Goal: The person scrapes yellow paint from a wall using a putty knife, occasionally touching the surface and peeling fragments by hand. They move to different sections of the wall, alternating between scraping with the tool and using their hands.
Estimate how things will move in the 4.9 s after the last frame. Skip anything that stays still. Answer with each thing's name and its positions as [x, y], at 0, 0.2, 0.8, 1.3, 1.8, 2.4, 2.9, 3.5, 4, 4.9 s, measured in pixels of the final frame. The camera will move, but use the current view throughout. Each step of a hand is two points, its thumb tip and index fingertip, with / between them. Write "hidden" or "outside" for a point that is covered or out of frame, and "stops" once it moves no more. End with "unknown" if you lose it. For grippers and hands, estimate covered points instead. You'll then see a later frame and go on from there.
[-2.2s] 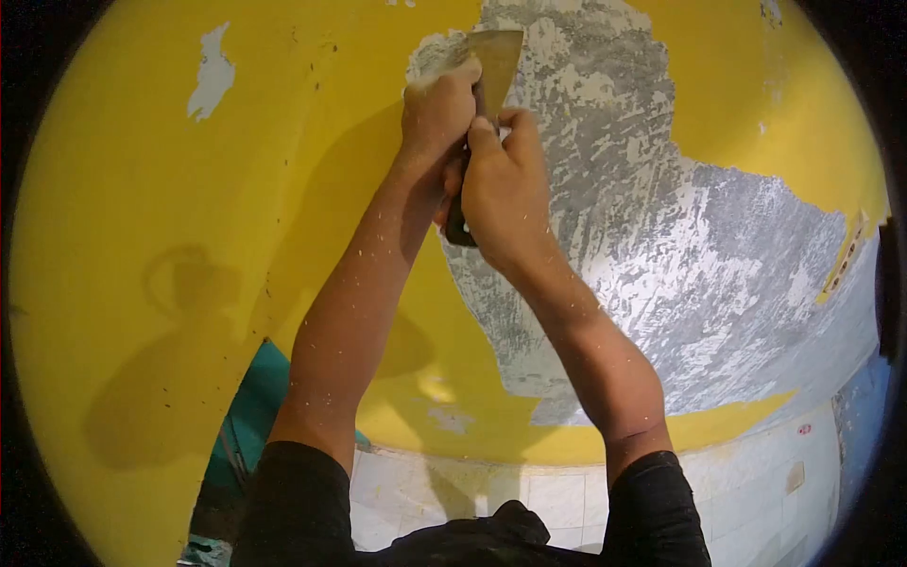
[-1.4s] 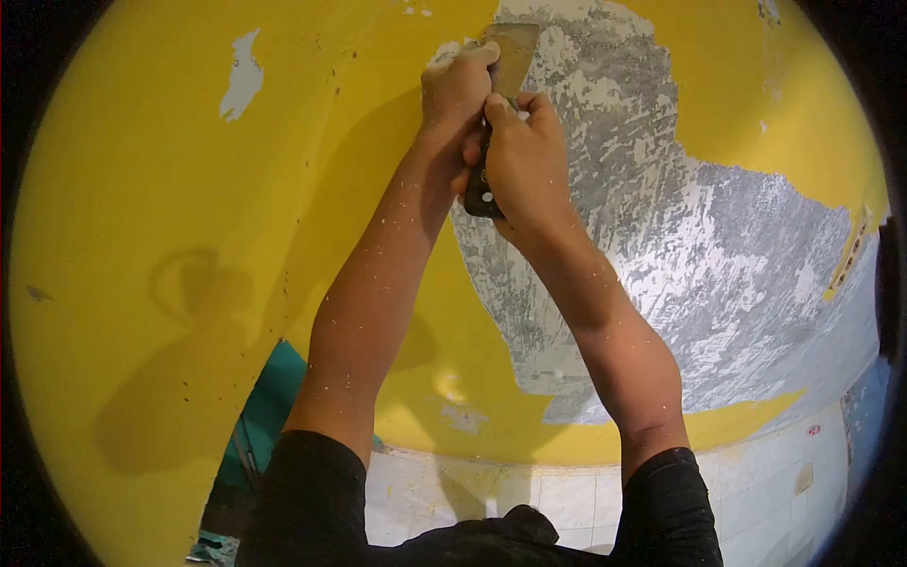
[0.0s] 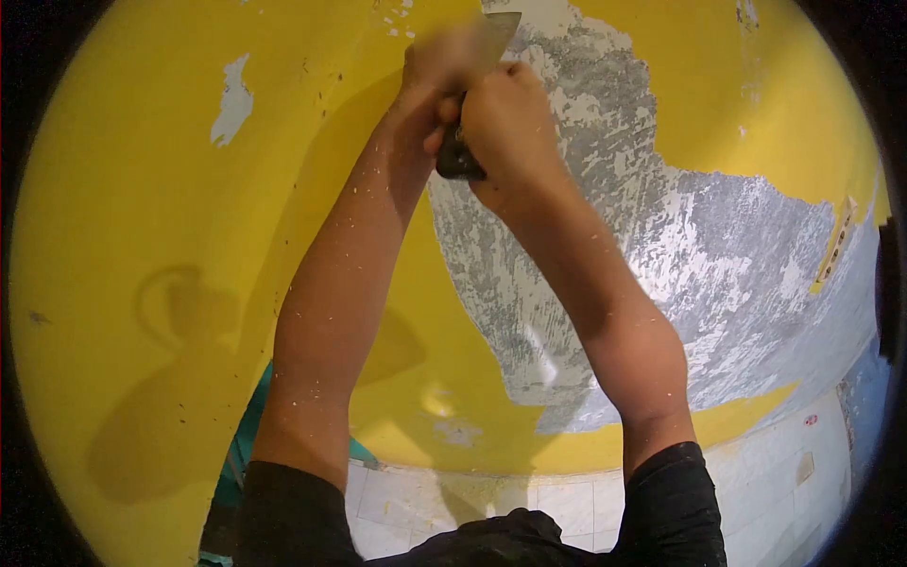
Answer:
putty knife with black handle: [475, 85] [487, 84] [501, 93] [496, 62] [503, 93] [479, 85] [490, 109] [485, 80] [498, 72] [497, 80]
left hand: [473, 27]/[477, 58] [476, 26]/[475, 58] [482, 27]/[479, 58] [480, 15]/[479, 43] [486, 25]/[485, 53] [475, 27]/[474, 56] [489, 46]/[484, 71] [483, 26]/[477, 56] [480, 21]/[475, 40] [474, 16]/[465, 41]
right hand: [469, 64]/[476, 71] [479, 73]/[487, 78] [493, 72]/[500, 82] [494, 56]/[499, 63] [494, 67]/[498, 75] [475, 70]/[480, 76] [487, 96]/[489, 102] [481, 64]/[488, 77] [493, 54]/[497, 67] [492, 60]/[495, 70]

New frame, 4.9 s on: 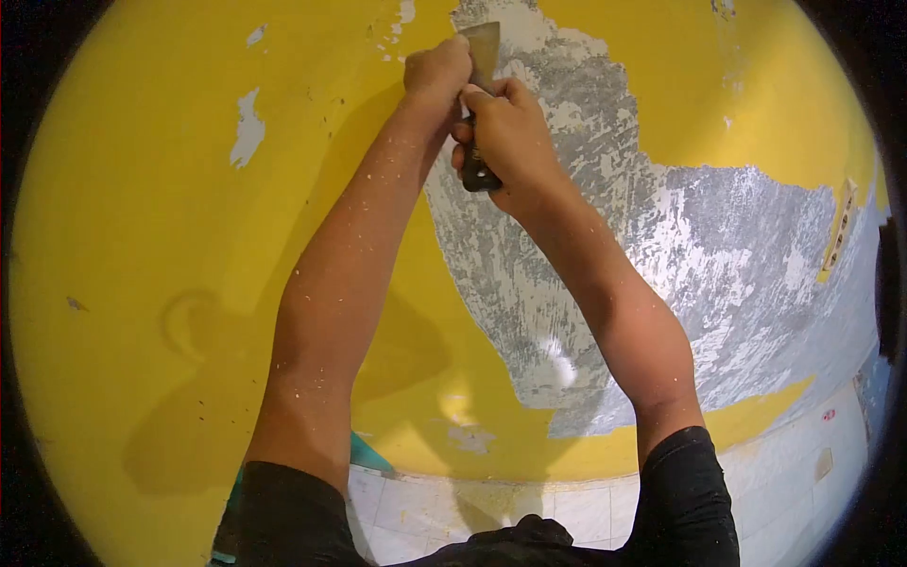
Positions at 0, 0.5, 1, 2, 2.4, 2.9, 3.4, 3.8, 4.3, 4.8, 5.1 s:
putty knife with black handle: [480, 96] [510, 362] [550, 337] [643, 269] [663, 142] [658, 139] [655, 148] [652, 132] [651, 135] [647, 136] [642, 133]
left hand: [457, 38]/[453, 61] [445, 329]/[440, 347] [446, 559]/outside [630, 219]/[629, 245] [639, 84]/[644, 111] [638, 76]/[625, 96] [633, 81]/[625, 100] [629, 75]/[623, 96] [631, 79]/[626, 94] [625, 80]/[618, 87] [622, 70]/[616, 88]
right hand: [468, 81]/[473, 89] [513, 387]/[525, 370] [626, 559]/[632, 559] [638, 305]/[633, 293] [677, 169]/[665, 150] [673, 160]/[668, 144] [670, 164]/[667, 147] [667, 157]/[667, 139] [663, 155]/[663, 136] [665, 148]/[660, 127] [660, 144]/[658, 125]

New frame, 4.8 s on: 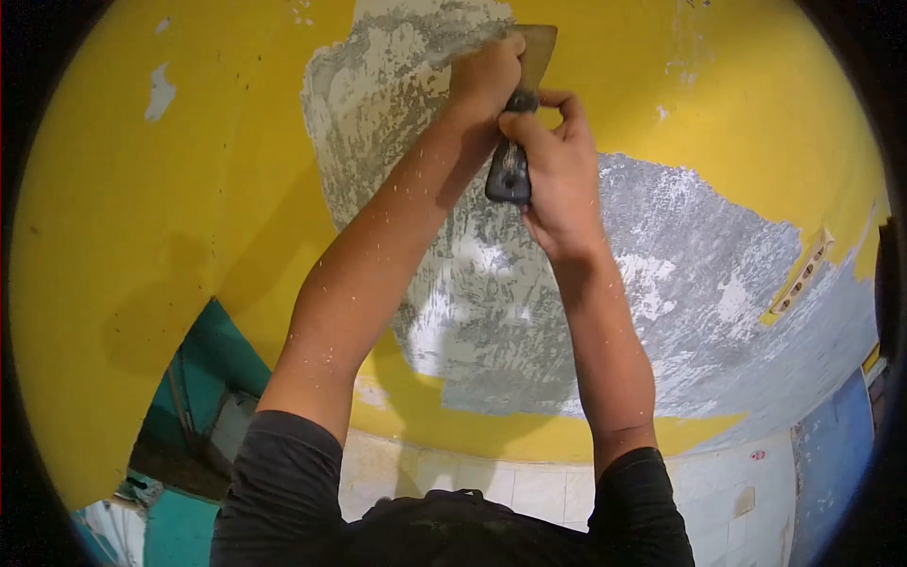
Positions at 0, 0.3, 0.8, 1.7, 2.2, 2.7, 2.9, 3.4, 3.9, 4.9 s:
putty knife with black handle: [522, 103] [522, 102] [525, 63] [491, 219] [580, 508] [515, 465] [535, 477] [559, 520] [532, 518] outside
left hand: [518, 45]/[517, 54] [522, 35]/[520, 56] [511, 10]/[510, 31] [483, 155]/[489, 187] [367, 556]/[366, 561] [455, 444]/[452, 449] [451, 479]/[450, 481] [403, 321]/[370, 308] [446, 306]/[418, 275] [410, 456]/[412, 464]
right hand: [511, 112]/[527, 93] [512, 109]/[531, 91] [513, 74]/[527, 60] [481, 266]/[495, 232] [568, 514]/[567, 518] [511, 477]/[513, 478] [529, 487]/[529, 490] [549, 522]/[548, 527] [519, 524]/[522, 528] outside

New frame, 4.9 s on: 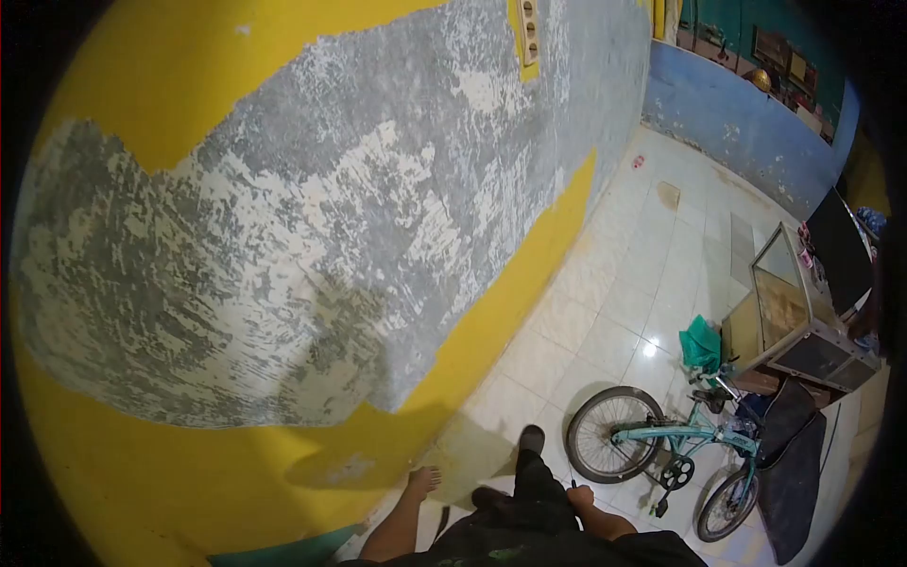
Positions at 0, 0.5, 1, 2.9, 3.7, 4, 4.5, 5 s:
putty knife with black handle: [574, 488] [561, 480] [542, 467] [545, 464] [414, 442] [374, 435] [257, 270] [249, 238]
left hand: [428, 467]/[438, 469] [339, 462]/[355, 464] [167, 451]/[140, 454] [150, 428]/[108, 426] [395, 543]/[387, 541] outside [213, 311]/[238, 294] [190, 201]/[220, 223]
right hand: [569, 491]/[575, 494] [557, 481]/[563, 486] [549, 478]/[552, 480] [547, 478]/[552, 475] [420, 456]/[429, 459] [387, 452]/[393, 460] [268, 296]/[259, 302] [260, 265]/[253, 270]

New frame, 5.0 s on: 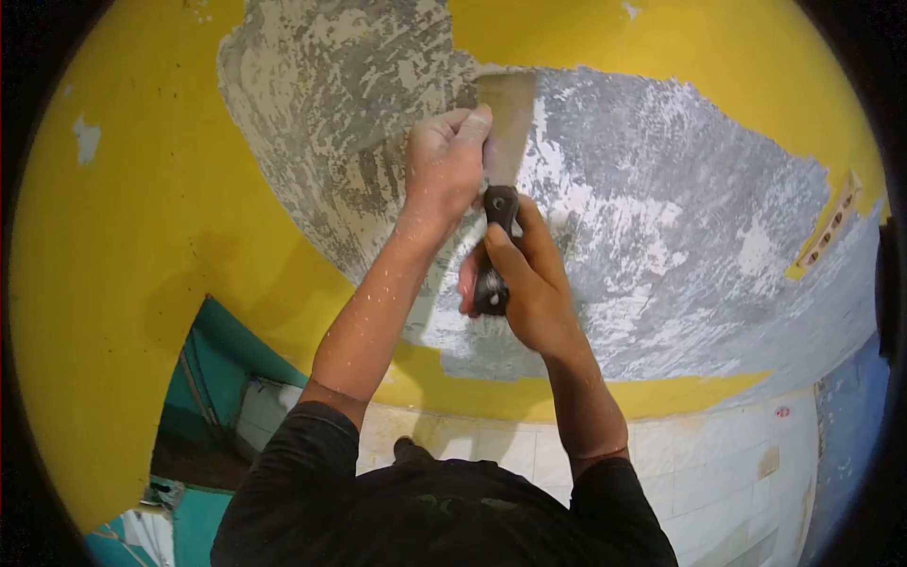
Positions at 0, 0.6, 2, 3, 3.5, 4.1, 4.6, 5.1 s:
putty knife with black handle: [500, 191] [502, 186] [501, 148] [489, 152] [495, 165] [489, 134] [489, 172] [470, 146]
left hand: [478, 106]/[488, 150] [485, 101]/[496, 140] [482, 58]/[489, 91] [476, 62]/[487, 101] [476, 72]/[488, 104] [467, 54]/[482, 90] [469, 82]/[481, 114] [457, 61]/[466, 95]
right hand: [489, 227]/[478, 219] [505, 201]/[481, 195] [525, 156]/[483, 166] [515, 149]/[466, 154] [522, 161]/[477, 175] [510, 128]/[469, 145] [514, 174]/[469, 185] [490, 143]/[446, 159]

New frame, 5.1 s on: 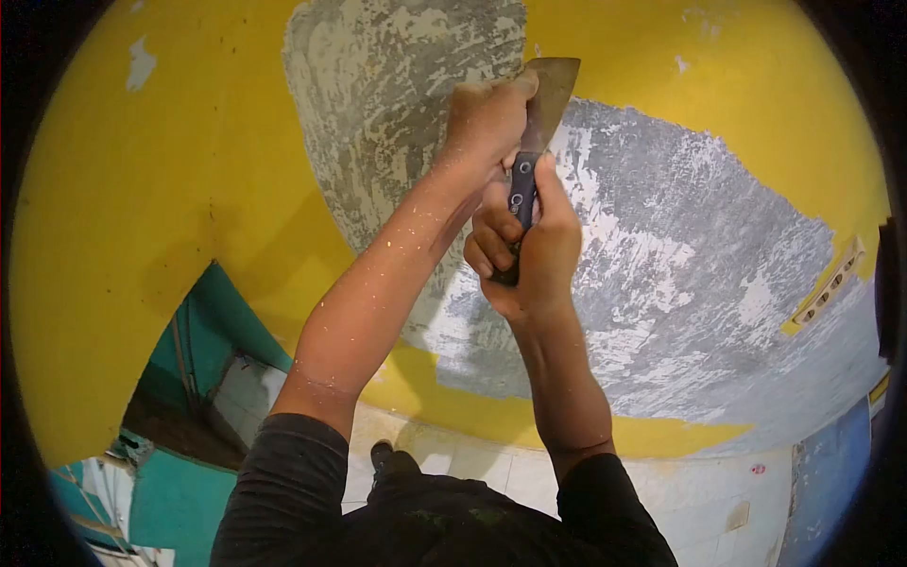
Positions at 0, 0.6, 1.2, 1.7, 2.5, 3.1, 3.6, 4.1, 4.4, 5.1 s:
putty knife with black handle: [529, 159] [544, 150] [542, 176] [527, 161] [539, 124] [543, 108] [541, 131] [529, 107] [545, 96] [537, 111]
left hand: [527, 80]/[530, 113] [537, 72]/[542, 105] [532, 96]/[536, 131] [523, 77]/[526, 111] [535, 52]/[532, 91] [534, 30]/[537, 69] [531, 48]/[534, 89] [541, 31]/[534, 72] [538, 25]/[539, 66] [531, 35]/[534, 75]
right hand: [550, 159]/[511, 164] [571, 150]/[532, 158] [566, 179]/[526, 182] [548, 165]/[504, 167] [564, 122]/[520, 115] [569, 106]/[527, 107] [567, 125]/[535, 136] [555, 105]/[514, 105] [568, 97]/[529, 98] [556, 105]/[523, 112]

